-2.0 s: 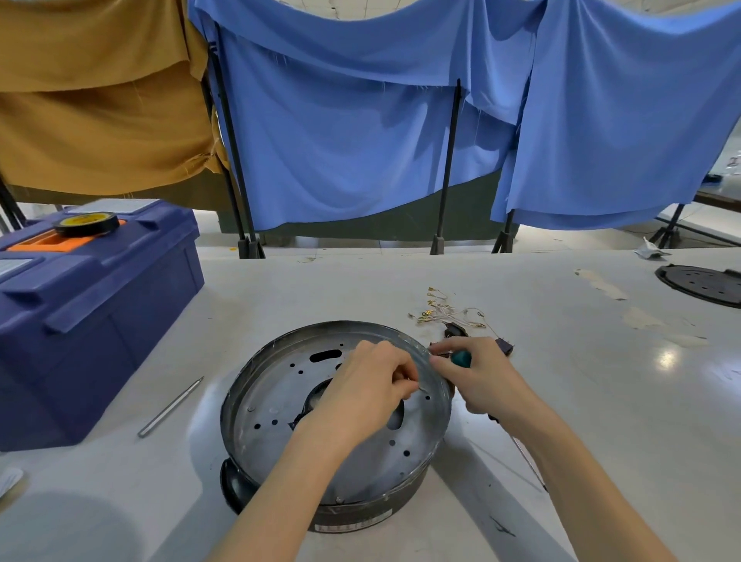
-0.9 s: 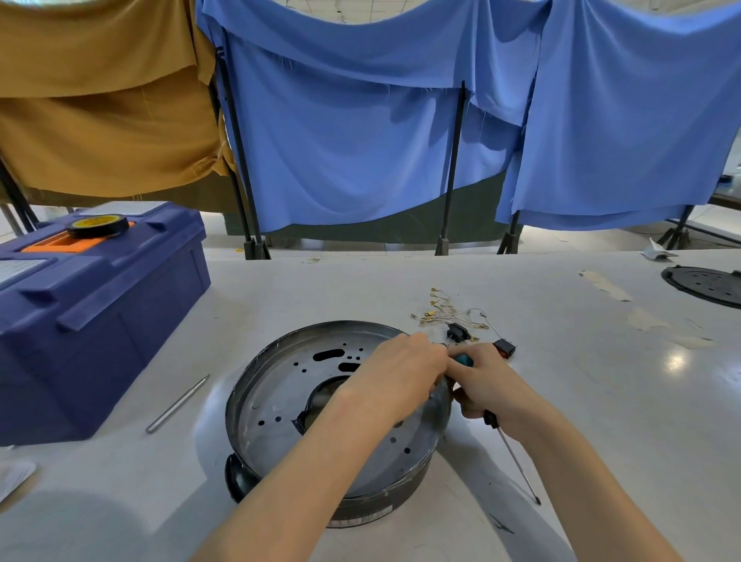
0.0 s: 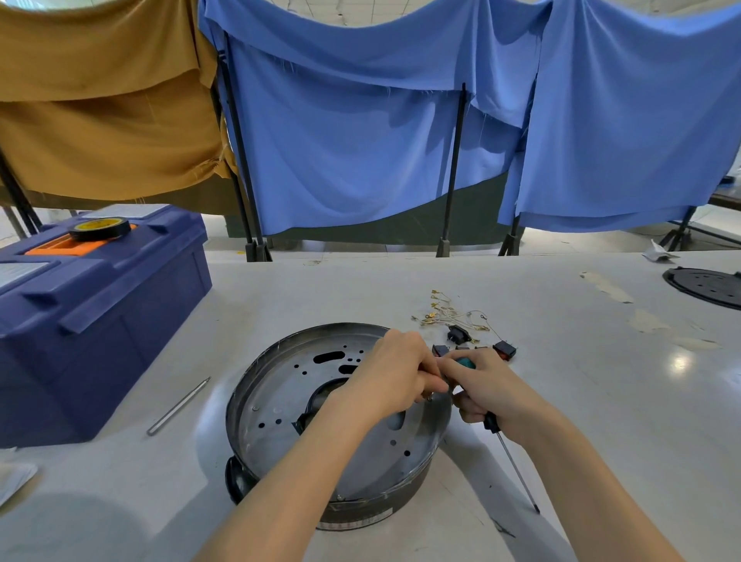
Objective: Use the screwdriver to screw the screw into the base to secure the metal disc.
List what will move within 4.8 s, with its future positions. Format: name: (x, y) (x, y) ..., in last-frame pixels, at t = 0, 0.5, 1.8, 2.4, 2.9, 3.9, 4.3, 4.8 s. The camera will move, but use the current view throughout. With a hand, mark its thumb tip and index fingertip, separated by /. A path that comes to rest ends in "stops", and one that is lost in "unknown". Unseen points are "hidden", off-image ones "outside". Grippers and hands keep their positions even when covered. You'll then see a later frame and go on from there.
left hand: (439, 382)/(440, 383) (424, 388)/(425, 392) (435, 395)/(435, 395) (430, 377)/(435, 387) (424, 375)/(425, 385) (435, 373)/(424, 371) (438, 373)/(433, 370) (447, 389)/(431, 395)

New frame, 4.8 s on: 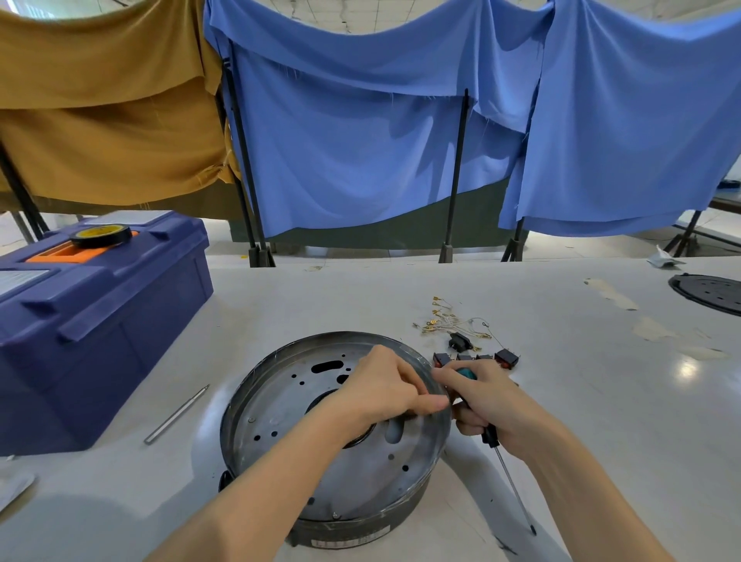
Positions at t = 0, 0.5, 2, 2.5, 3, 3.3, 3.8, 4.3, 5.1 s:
round black base with perforated metal disc: (336, 432) (332, 434) (331, 434) (331, 435) (321, 433) (314, 431) (314, 423) (313, 414) (304, 399)
teal and black handled screwdriver: (491, 439) (489, 439) (489, 439) (489, 439) (480, 439) (475, 441) (467, 435) (463, 434) (466, 457)
long silver screw: hidden (426, 406) (427, 407) (422, 409) (417, 410) (411, 412) (406, 405) (401, 392) (394, 371)
left hand: (448, 399)/(431, 405) (443, 384)/(398, 399) (442, 383)/(391, 405) (442, 389)/(432, 381) (428, 385)/(422, 393) (426, 391)/(418, 401) (412, 380)/(410, 392) (410, 434)/(414, 392) (411, 394)/(400, 338)
right hand: (432, 371)/(435, 390) (430, 373)/(433, 391) (431, 374)/(435, 393) (434, 379)/(439, 397) (427, 380)/(431, 399) (420, 383)/(422, 399) (422, 379)/(430, 388) (421, 375)/(430, 388) (405, 391)/(404, 411)

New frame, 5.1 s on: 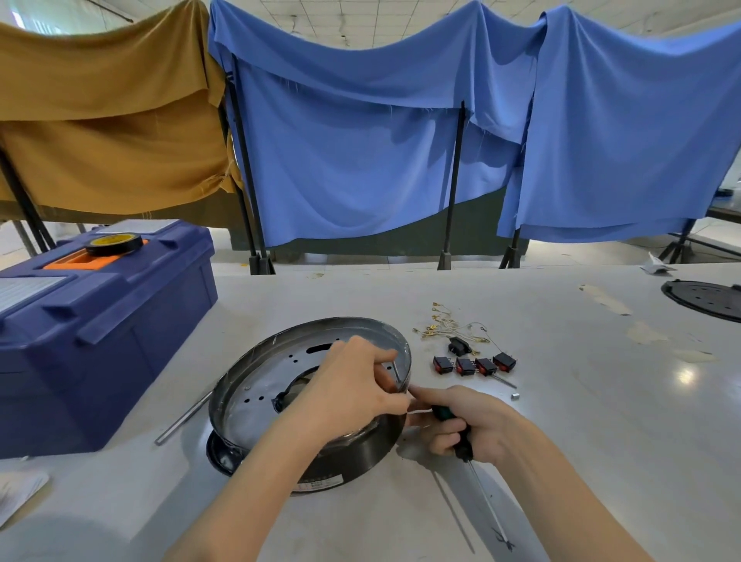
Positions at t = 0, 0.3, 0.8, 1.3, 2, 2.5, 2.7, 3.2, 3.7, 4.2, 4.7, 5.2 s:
round black base with perforated metal disc: (310, 400) (327, 389) (350, 378) (362, 366) (378, 347) (365, 349) (368, 351) (372, 353) (347, 386) (351, 418) (342, 430) (339, 437)
teal and black handled screwdriver: (465, 454) (469, 442) (473, 423) (470, 414) (453, 395) (458, 395) (459, 397) (466, 413) (492, 449) (510, 482) (519, 479) (517, 447)
long silver screw: (396, 372) (401, 343) (420, 334) (421, 323) hidden hidden hidden hidden hidden hidden (427, 449) (413, 447)
left hand: (413, 394)/(401, 341) (427, 351)/(411, 321) (410, 322)/(414, 326) (404, 310)/(409, 318) (370, 313)/(382, 304) (357, 291)/(370, 290) (351, 292)/(376, 287) (384, 298)/(400, 297) (420, 358)/(431, 361) (438, 411)/(440, 419) (422, 433)/(423, 438) (418, 437)/(414, 436)
right hand: (407, 392)/(406, 411) (423, 377)/(421, 384) (439, 349)/(430, 351) (447, 333)/(428, 341) (425, 320)/(415, 321) (414, 315)/(420, 322) (420, 320)/(421, 323) (432, 342)/(434, 338) (441, 365)/(444, 388) (436, 375)/(446, 462) (442, 427)/(456, 473) (437, 403)/(460, 432)

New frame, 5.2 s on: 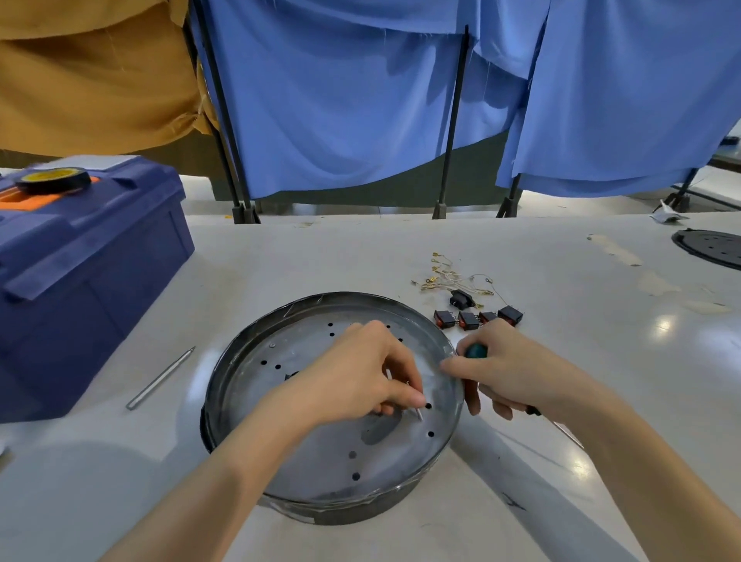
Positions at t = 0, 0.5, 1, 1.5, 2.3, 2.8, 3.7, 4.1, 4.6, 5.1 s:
teal and black handled screwdriver: (531, 409) (528, 416) (528, 376) (536, 380) (495, 409) (503, 410) (524, 406) (513, 408) stops
long silver screw: (417, 411) (382, 389) (432, 340) (478, 295) (460, 323) (451, 338) (419, 414) (423, 427) stops
left hand: (422, 401)/(418, 400) (395, 374)/(380, 379) (383, 331)/(382, 332) (371, 350)/(377, 327) (336, 354)/(356, 360) (353, 349)/(353, 352) (417, 396)/(417, 402) (421, 408)/(422, 415) stops
right hand: (443, 362)/(467, 393) (445, 338)/(441, 373) (440, 317)/(455, 320) (464, 300)/(473, 330) (440, 354)/(450, 372) (447, 345)/(456, 369) (443, 330)/(433, 328) (445, 338)/(434, 358) (446, 338)/(438, 361) (448, 340)/(440, 363)

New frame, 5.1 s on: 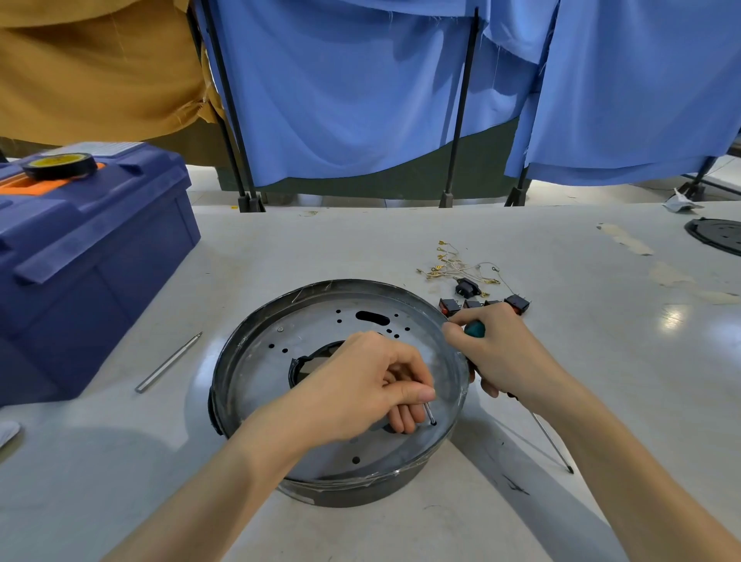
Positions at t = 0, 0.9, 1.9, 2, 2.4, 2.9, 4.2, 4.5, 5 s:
teal and black handled screwdriver: (515, 394) (516, 394) (511, 395) (511, 395) (512, 395) (511, 396) (510, 402) (512, 403) (572, 323)
left hand: (426, 391)/(428, 399) (419, 387)/(433, 390) (418, 398)/(437, 414) (436, 406)/(443, 420) (441, 403)/(435, 416) (443, 403)/(438, 417) (441, 397)/(427, 412) (441, 395)/(430, 411) (434, 393)/(432, 409)
right hand: (454, 326)/(445, 349) (452, 327)/(442, 344) (454, 327)/(457, 354) (452, 327)/(456, 355) (453, 327)/(459, 354) (454, 327)/(456, 354) (451, 354)/(460, 366) (452, 353)/(462, 365) (562, 205)/(571, 262)

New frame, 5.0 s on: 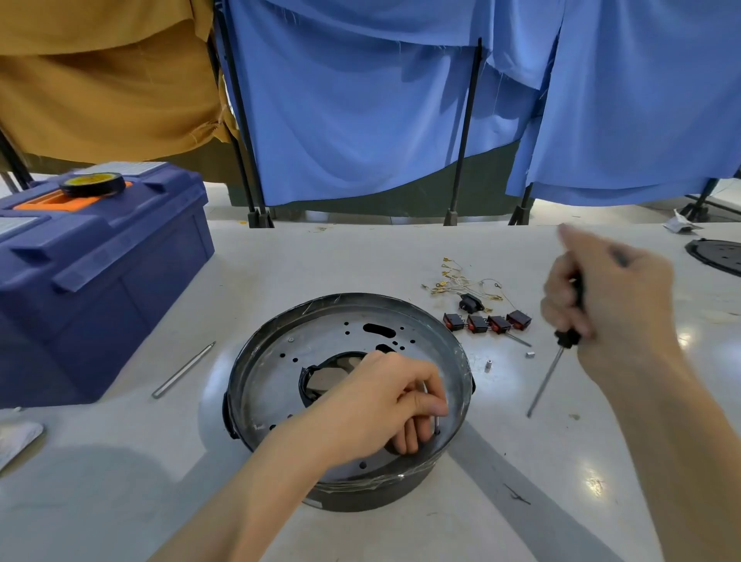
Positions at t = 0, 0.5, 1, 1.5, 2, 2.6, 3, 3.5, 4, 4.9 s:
teal and black handled screwdriver: (567, 336) (520, 342) (511, 346) (505, 345) (479, 351) (454, 354) (483, 341) (487, 341) (496, 341) (462, 360)
left hand: (437, 402)/(435, 417) (446, 412)/(446, 420) (448, 415)/(442, 418) (446, 417)/(444, 419) (458, 410)/(460, 409) (412, 407)/(435, 413) (433, 400)/(443, 411) (441, 387)/(442, 407) (455, 392)/(442, 401) (425, 414)/(437, 419)
right hand: (557, 226)/(565, 279) (549, 241)/(566, 287) (535, 242)/(551, 293) (529, 238)/(543, 292) (496, 222)/(477, 299) (482, 259)/(473, 313) (523, 247)/(512, 288) (526, 254)/(515, 293) (535, 257)/(522, 297) (478, 263)/(468, 313)

